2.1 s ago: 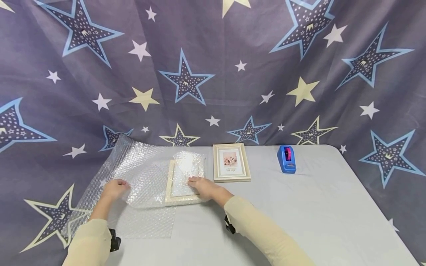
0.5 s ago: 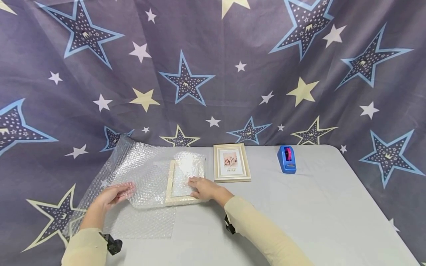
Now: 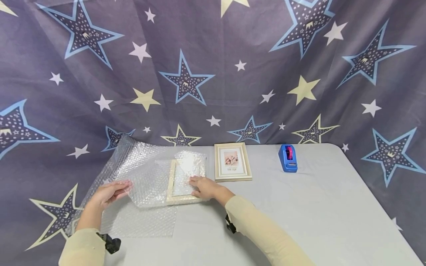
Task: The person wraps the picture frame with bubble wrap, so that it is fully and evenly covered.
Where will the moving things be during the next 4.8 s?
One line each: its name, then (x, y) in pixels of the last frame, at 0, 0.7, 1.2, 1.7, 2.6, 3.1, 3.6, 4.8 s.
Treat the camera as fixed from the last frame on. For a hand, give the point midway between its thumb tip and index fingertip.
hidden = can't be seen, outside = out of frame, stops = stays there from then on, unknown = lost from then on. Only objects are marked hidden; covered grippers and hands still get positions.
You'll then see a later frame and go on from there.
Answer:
clear bubble wrap sheet: (168, 180) (175, 177) (183, 177) stops
left hand: (126, 183) (146, 164) (173, 162) (187, 170) (187, 171) (193, 180) (194, 181) (191, 186)

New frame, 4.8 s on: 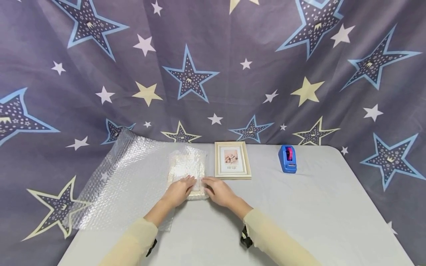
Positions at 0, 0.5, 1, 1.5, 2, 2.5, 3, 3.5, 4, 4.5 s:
right hand: (199, 183) (222, 171) (267, 158) (291, 156) (289, 159) (288, 161) stops

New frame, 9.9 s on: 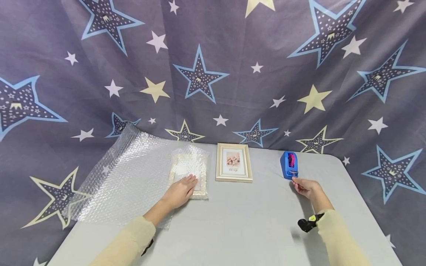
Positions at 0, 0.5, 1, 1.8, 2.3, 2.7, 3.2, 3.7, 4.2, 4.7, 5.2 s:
piece of clear tape: hidden hidden hidden (296, 180) (292, 178) (270, 177) (238, 171) (215, 170) (191, 172) stops
right hand: (287, 179) (288, 179) (290, 180) (293, 183) (287, 179) (264, 169) (235, 167) (211, 165) (188, 168) stops

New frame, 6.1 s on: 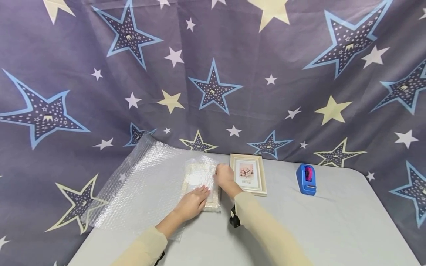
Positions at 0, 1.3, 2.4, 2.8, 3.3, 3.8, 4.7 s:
left hand: (204, 195) (204, 194) (202, 185) (204, 181) (203, 181) (202, 184) (179, 175)
right hand: (211, 175) (210, 181) (210, 189) (210, 189) (209, 182) (209, 182) (214, 182)

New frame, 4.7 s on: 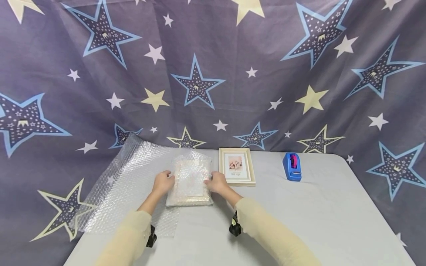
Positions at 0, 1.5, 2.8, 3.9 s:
clear bubble wrap sheet: (190, 180) (238, 177) (291, 213) (291, 212)
cream picture frame: (190, 182) (239, 180) (292, 216) (292, 215)
left hand: (168, 173) (214, 171) (262, 207) (260, 204)
right hand: (204, 177) (255, 172) (306, 203) (306, 193)

